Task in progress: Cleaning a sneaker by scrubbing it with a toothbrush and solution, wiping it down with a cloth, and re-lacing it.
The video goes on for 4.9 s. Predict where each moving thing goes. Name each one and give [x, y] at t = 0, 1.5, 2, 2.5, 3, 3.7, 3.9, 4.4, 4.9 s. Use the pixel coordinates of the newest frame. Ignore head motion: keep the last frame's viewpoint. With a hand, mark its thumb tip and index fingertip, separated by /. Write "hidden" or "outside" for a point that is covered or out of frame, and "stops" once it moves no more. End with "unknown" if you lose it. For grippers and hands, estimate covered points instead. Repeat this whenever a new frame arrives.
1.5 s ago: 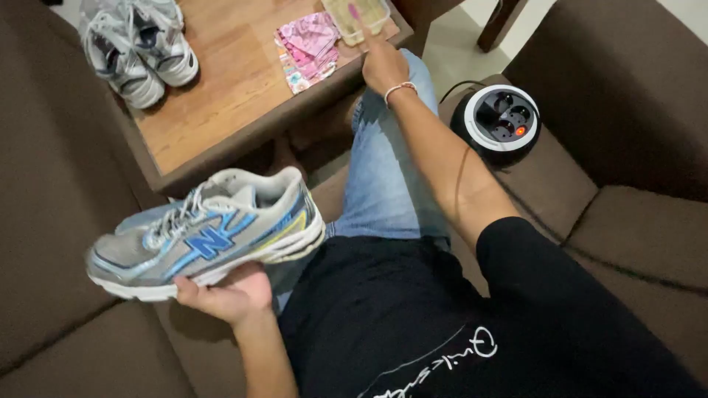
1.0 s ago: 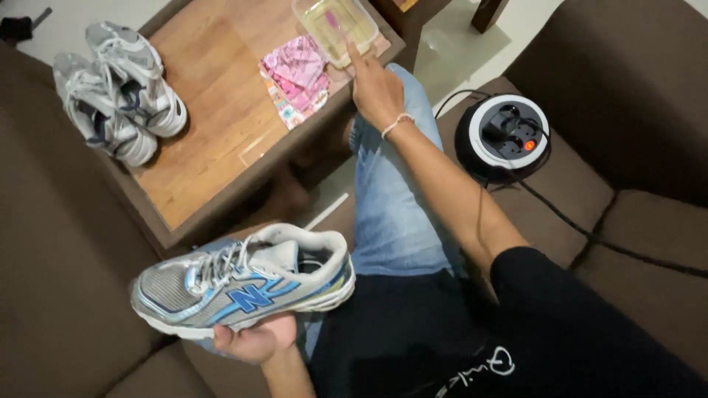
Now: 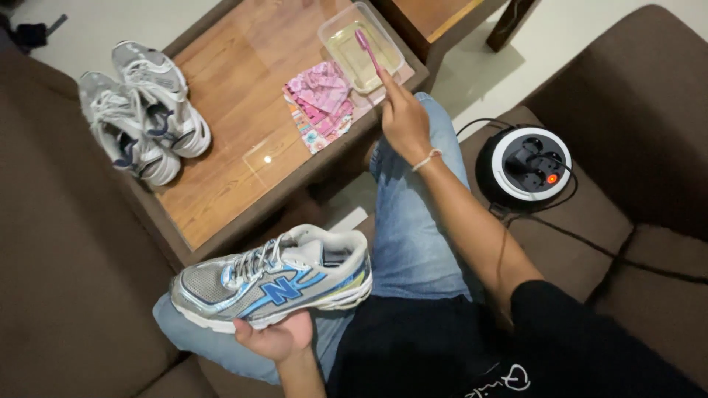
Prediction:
grey and blue sneaker: [277, 283] outside outside outside outside outside outside outside outside
pink toothbrush: [373, 57] [341, 382] [344, 363] [337, 383] outside outside [378, 324] outside [359, 359]
left hand: [235, 317]/[231, 265] outside outside outside outside outside outside outside outside
right hand: [391, 103]/[381, 68] [378, 378]/[348, 396] [385, 369]/[359, 376] [380, 386]/[355, 395] outside [383, 391]/outside [409, 342]/[390, 335] [381, 390]/outside [394, 361]/[371, 367]

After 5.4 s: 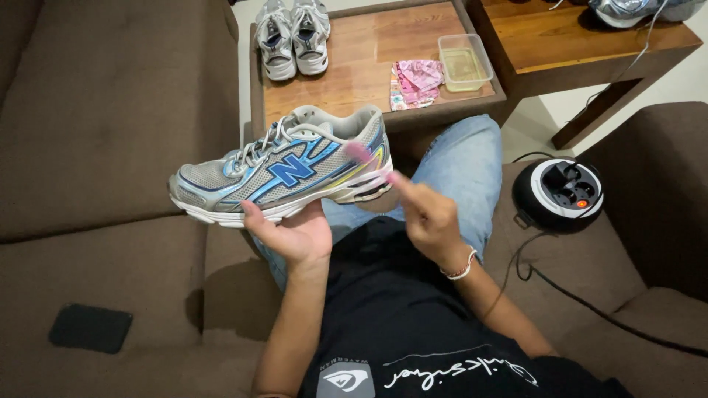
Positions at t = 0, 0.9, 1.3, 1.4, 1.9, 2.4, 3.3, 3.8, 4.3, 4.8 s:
grey and blue sneaker: [287, 170] [391, 132] [392, 158] [390, 148] [387, 121] [374, 111] [385, 114] [401, 124] [402, 124] [376, 113]
pink toothbrush: [383, 170] [482, 64] [456, 39] [465, 37] [492, 53] [401, 152] [442, 149] [455, 138] [433, 166] [431, 194]
left hand: [230, 195]/[246, 161] [255, 199]/[333, 144] [358, 196]/[378, 182] [346, 192]/[367, 171] [386, 219]/[356, 166] [382, 222]/[345, 165] [389, 227]/[346, 164] [401, 232]/[355, 162] [397, 232]/[360, 171] [379, 225]/[348, 172]
right hand: [406, 196]/[389, 176] [500, 102]/[442, 90] [456, 65]/[437, 81] [461, 62]/[430, 66] [495, 103]/[492, 57] [437, 165]/[412, 153] [473, 178]/[453, 161] [484, 169]/[466, 146] [472, 184]/[449, 173] [473, 201]/[445, 193]

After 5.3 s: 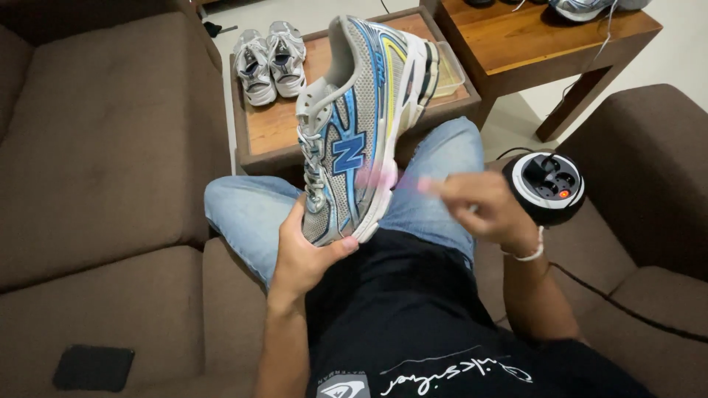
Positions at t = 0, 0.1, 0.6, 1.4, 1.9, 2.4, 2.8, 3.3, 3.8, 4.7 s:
grey and blue sneaker: [356, 130] [358, 131] [359, 132] [365, 136] [378, 144] [368, 139] [371, 143] [371, 142] [364, 139] [356, 133]
pink toothbrush: [407, 182] [398, 193] [423, 150] [411, 155] [432, 144] [406, 182] [406, 168] [395, 189] [410, 169] [420, 145]
left hand: [363, 243]/[331, 191] [367, 243]/[332, 187] [369, 242]/[332, 184] [374, 244]/[337, 188] [372, 256]/[337, 189] [368, 252]/[329, 186] [371, 253]/[331, 187] [372, 251]/[332, 186] [370, 245]/[331, 184] [361, 241]/[319, 180]
right hand: [445, 197]/[422, 190] [440, 202]/[414, 194] [453, 174]/[432, 155] [441, 175]/[424, 158] [456, 163]/[448, 148] [439, 187]/[423, 180] [442, 177]/[417, 166] [433, 189]/[411, 183] [442, 181]/[423, 174] [453, 165]/[431, 151]

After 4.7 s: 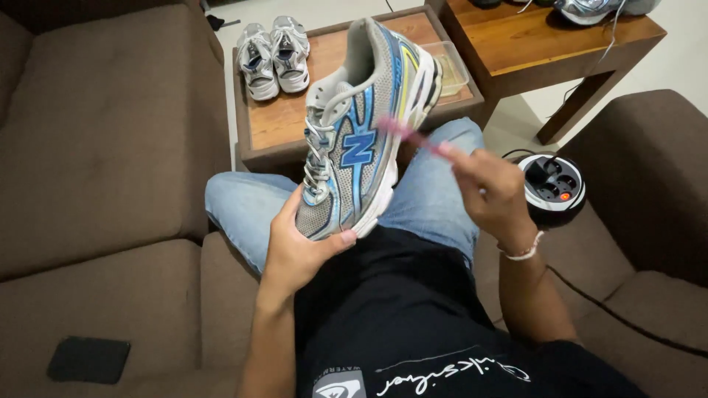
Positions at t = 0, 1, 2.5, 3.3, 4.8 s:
pink toothbrush: [427, 144] [397, 202] [405, 171] [396, 205] [399, 196]
right hand: [460, 164]/[438, 150] [433, 202]/[409, 196] [441, 180]/[420, 170] [431, 204]/[409, 199] [430, 198]/[411, 190]

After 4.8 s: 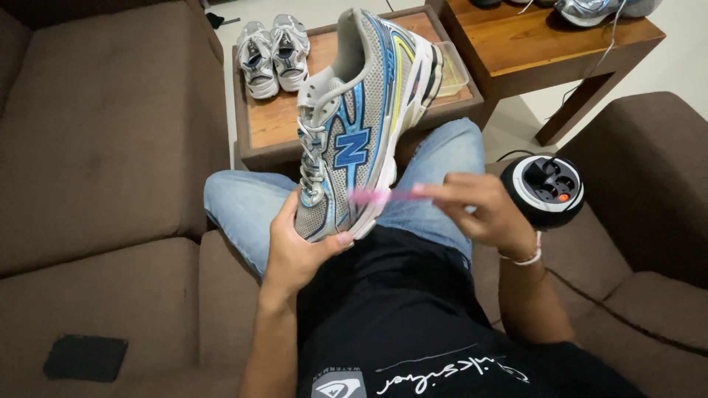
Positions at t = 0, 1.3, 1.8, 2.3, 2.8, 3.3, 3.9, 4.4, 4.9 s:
grey and blue sneaker: [360, 125] [378, 135] [379, 135] [367, 128] [355, 121] [358, 124] [373, 130] [373, 133] [360, 127]
pink toothbrush: [402, 195] [450, 121] [418, 161] [421, 184] [409, 193] [411, 172] [417, 166] [445, 125] [416, 143]
left hand: [363, 239]/[326, 179] [374, 249]/[340, 181] [367, 245]/[330, 178] [355, 238]/[327, 176] [360, 236]/[322, 175] [362, 239]/[324, 173] [365, 245]/[329, 176] [368, 246]/[330, 175] [364, 233]/[312, 168]
right hand: [433, 197]/[415, 189] [469, 151]/[459, 130] [448, 173]/[429, 162] [452, 194]/[433, 186] [439, 196]/[422, 190] [435, 184]/[420, 177] [449, 178]/[433, 169] [468, 153]/[453, 131] [450, 164]/[433, 148]

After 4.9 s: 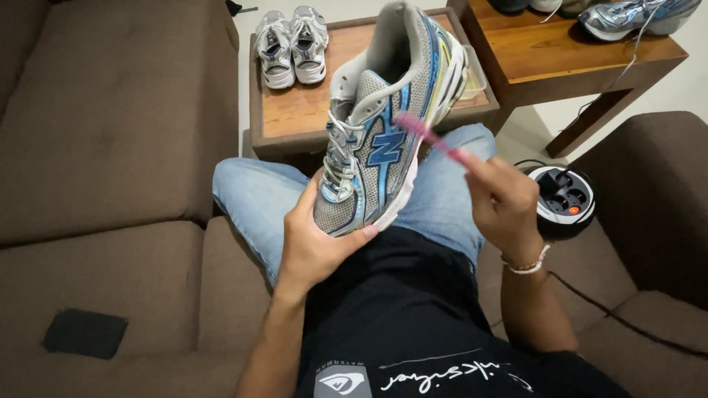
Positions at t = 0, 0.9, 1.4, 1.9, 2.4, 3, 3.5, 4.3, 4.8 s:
grey and blue sneaker: [387, 124] [389, 124] [383, 119] [379, 117] [365, 112] [360, 112] [360, 112] [366, 113] [369, 115]
pink toothbrush: [440, 145] [411, 177] [421, 186] [429, 181] [427, 167] [403, 205] [417, 187] [416, 180] [429, 153]
left hand: [382, 230]/[334, 162] [385, 224]/[333, 160] [380, 227]/[334, 160] [374, 232]/[340, 170] [365, 224]/[332, 166] [365, 220]/[329, 165] [366, 221]/[329, 167] [368, 222]/[331, 167] [371, 225]/[332, 166]
right hand: [473, 168]/[459, 151] [447, 187]/[427, 176] [454, 193]/[435, 186] [454, 191]/[435, 183] [455, 183]/[432, 171] [442, 205]/[419, 198] [448, 199]/[427, 188] [447, 195]/[429, 186] [457, 177]/[441, 156]

